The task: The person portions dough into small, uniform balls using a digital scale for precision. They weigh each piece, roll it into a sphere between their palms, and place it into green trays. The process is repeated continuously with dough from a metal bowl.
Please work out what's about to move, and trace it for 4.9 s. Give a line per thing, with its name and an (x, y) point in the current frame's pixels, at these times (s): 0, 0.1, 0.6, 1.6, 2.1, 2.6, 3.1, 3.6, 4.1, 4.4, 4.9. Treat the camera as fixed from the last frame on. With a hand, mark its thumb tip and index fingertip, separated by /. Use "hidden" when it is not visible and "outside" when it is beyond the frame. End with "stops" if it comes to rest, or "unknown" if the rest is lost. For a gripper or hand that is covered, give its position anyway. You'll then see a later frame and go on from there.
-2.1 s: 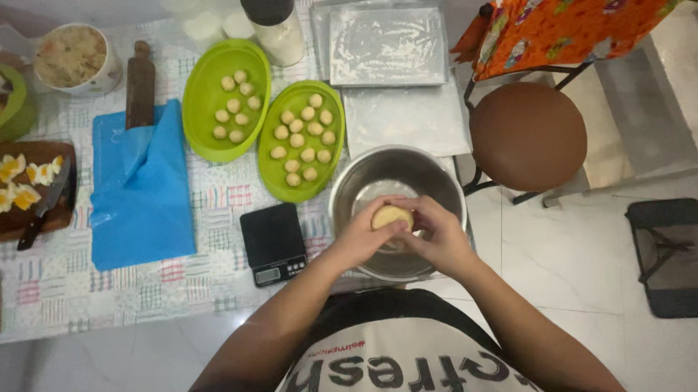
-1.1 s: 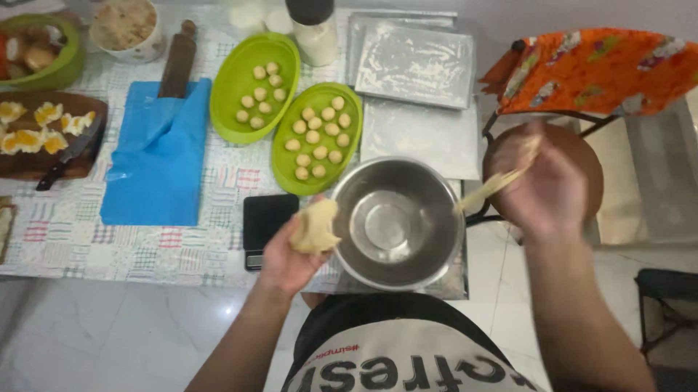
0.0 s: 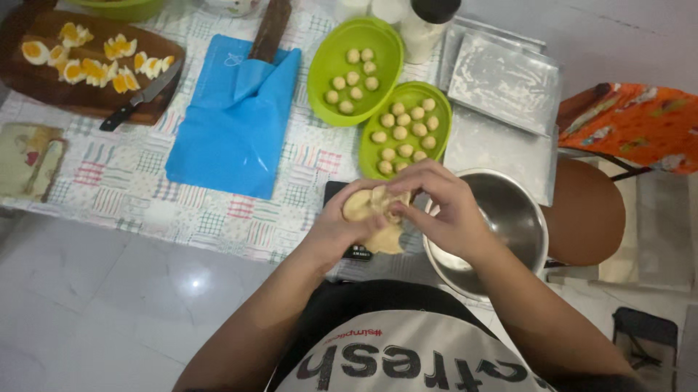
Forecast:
large lump of yellow dough: (373, 219) (362, 223) (283, 233) (306, 222) (262, 212) (322, 234) (276, 230) (269, 231) (264, 243) (266, 258) (286, 284)
small dough ball: (397, 196) (395, 200) (396, 165) (355, 209) (385, 186) (354, 198) (389, 193) (369, 202) (351, 210) (351, 221) (351, 221)
left hand: (383, 214)/(386, 192) (386, 227)/(381, 201) (284, 208)/(293, 204) (321, 205)/(321, 199) (257, 190)/(264, 180) (334, 223)/(342, 200) (280, 210)/(292, 201) (261, 211)/(277, 201) (246, 220)/(261, 216) (252, 237)/(263, 226) (276, 263)/(281, 255)
right hand: (398, 210)/(393, 191) (389, 209)/(384, 198) (402, 161)/(389, 150) (337, 215)/(330, 197) (397, 173)/(382, 167) (347, 204)/(334, 190) (385, 179)/(376, 171) (369, 176)/(355, 180) (354, 204)/(346, 184) (417, 192)/(412, 179) (523, 233)/(542, 215)

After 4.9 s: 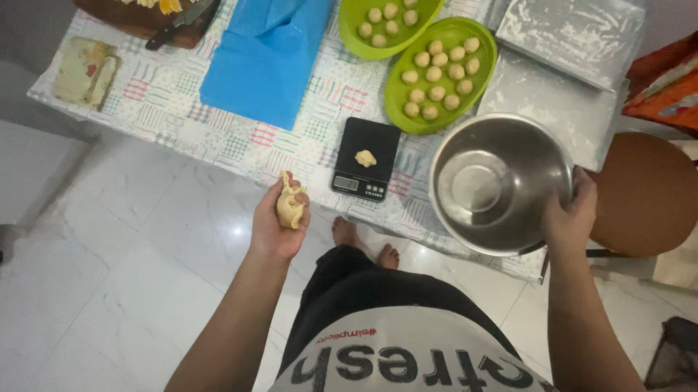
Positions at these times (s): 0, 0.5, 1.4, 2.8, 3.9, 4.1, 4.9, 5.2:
large lump of yellow dough: (289, 204) (310, 232) (298, 194) (371, 126) (476, 217) (486, 227) (441, 203) (449, 223)
small dough ball: (365, 159) (365, 159) hidden hidden (369, 157) (370, 157) (346, 144) (347, 146)
left hand: (281, 182)/(287, 175) (301, 219)/(308, 206) (314, 179)/(318, 180) (362, 77)/(403, 83) (369, 171)/(375, 129) (371, 167)/(376, 136) (350, 131)/(359, 138) (354, 138)/(369, 140)
right hand: (549, 191)/(575, 173) (365, 206)/(355, 184) (325, 170)/(324, 165) (339, 112)/(356, 68) (503, 183)/(473, 184) (491, 182)/(485, 205) (469, 183)/(456, 171) (476, 179)/(453, 196)

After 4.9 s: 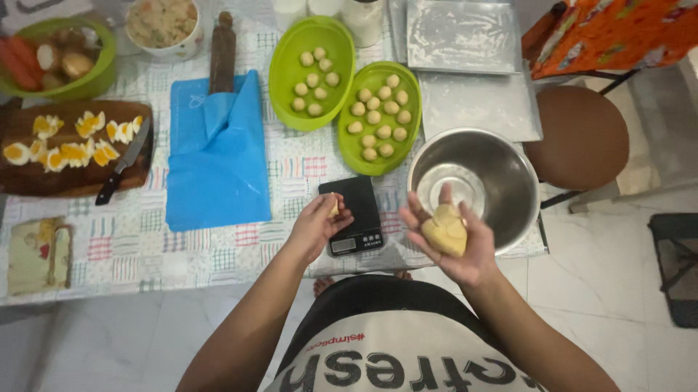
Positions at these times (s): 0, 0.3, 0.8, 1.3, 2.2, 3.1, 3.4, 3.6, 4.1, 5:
large lump of yellow dough: (445, 230) (463, 249) (476, 191) (474, 199) (458, 200) (451, 196) stops
small dough ball: (333, 208) (336, 213) (365, 209) (439, 232) (373, 226) (341, 187) (340, 184) (344, 186) hidden hidden
left hand: (331, 196)/(341, 198) (341, 204)/(354, 199) (363, 186)/(386, 189) (439, 234)/(444, 216) (378, 222)/(382, 209) (272, 226)/(262, 207) (258, 216)/(252, 197) (269, 205)/(267, 189) (281, 143)/(309, 130) (294, 160)/(302, 103)
right hand: (460, 203)/(445, 199) (466, 201)/(456, 226) (495, 186)/(501, 166) (451, 245)/(447, 225) (464, 205)/(465, 201) (387, 186)/(380, 175) (357, 199)/(351, 174) (351, 198)/(345, 180) (291, 198)/(283, 180) (303, 186)/(256, 111)

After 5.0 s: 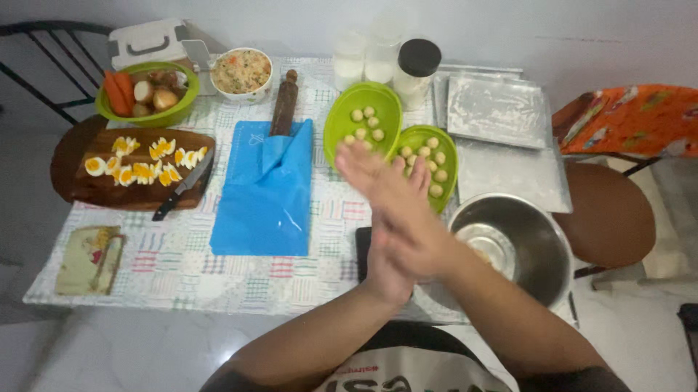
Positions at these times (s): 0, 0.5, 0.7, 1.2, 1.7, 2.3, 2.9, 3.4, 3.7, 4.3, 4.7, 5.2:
small dough ball: hidden hidden hidden (562, 269) (448, 215) (408, 198) (461, 221) (561, 241) (590, 260) (605, 276) (567, 248) hidden
left hand: (366, 205)/(375, 159) (406, 206)/(445, 156) (492, 239)/(487, 166) (532, 247)/(442, 180) (424, 172)/(369, 119) (400, 202)/(408, 183) (438, 209)/(447, 204) (533, 258)/(548, 224) (560, 268)/(561, 240) (567, 281)/(575, 261) (528, 263)/(539, 251) (438, 212)/(443, 156)
right hand: (382, 230)/(348, 163) (516, 249)/(445, 184) (569, 300)/(485, 209) (642, 246)/(500, 176) (480, 189)/(408, 171) (415, 212)/(403, 181) (460, 237)/(471, 220) (535, 247)/(545, 230) (582, 265)/(586, 245) (590, 264)/(579, 246) (538, 252)/(517, 220) (450, 223)/(422, 152)

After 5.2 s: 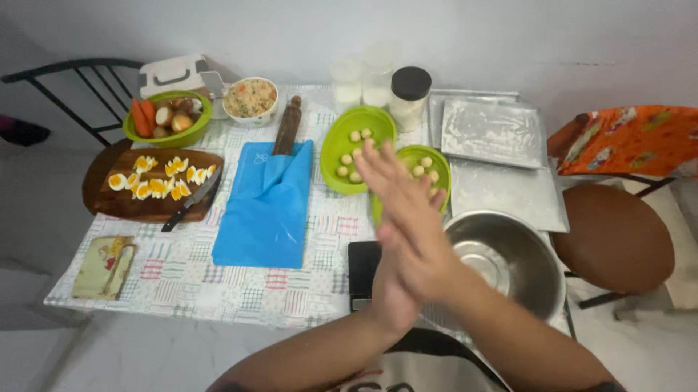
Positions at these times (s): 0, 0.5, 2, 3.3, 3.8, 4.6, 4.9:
small dough ball: hidden hidden (389, 238) hidden (356, 206) (359, 133) (359, 129)
left hand: (384, 222)/(394, 172) (295, 191)/(339, 151) (343, 239)/(365, 165) (297, 198)/(335, 175) (277, 214)/(291, 200) (251, 236)/(261, 229) (249, 236)/(258, 230)
right hand: (379, 228)/(360, 167) (355, 210)/(325, 156) (411, 235)/(387, 130) (303, 230)/(294, 191) (357, 198)/(349, 193) (358, 134)/(358, 128) (368, 116)/(373, 105)

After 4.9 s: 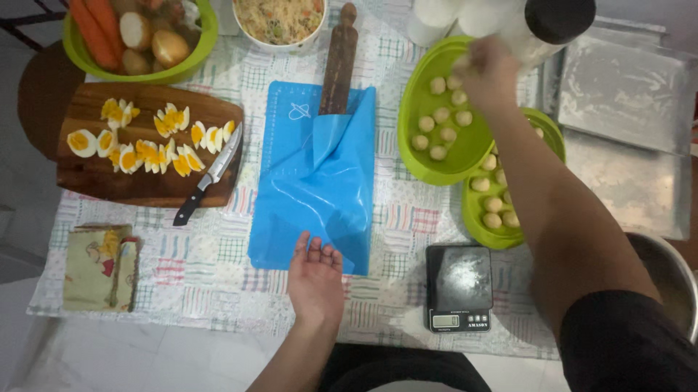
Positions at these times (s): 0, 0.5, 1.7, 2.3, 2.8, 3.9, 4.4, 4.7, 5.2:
large lump of yellow dough: hidden hidden (621, 310) (615, 318) (566, 309) (377, 338) (355, 318) (355, 304) (404, 289)
small dough piece: hidden hidden hidden outside outside (561, 363) (480, 298) (487, 304) (487, 304)
left hand: (299, 246)/(308, 234) (306, 255)/(311, 242) (677, 335)/(666, 301) (660, 338)/(644, 311) (603, 324)/(593, 305) (388, 348)/(381, 333) (361, 325)/(355, 311) (362, 311)/(356, 297) (423, 316)/(413, 281)
right hand: (459, 71)/(470, 53) (440, 97)/(444, 79) (642, 350)/(672, 319) outside outside (535, 319)/(510, 312) (488, 276)/(473, 254) (532, 294)/(517, 278) (566, 350)/(557, 326)

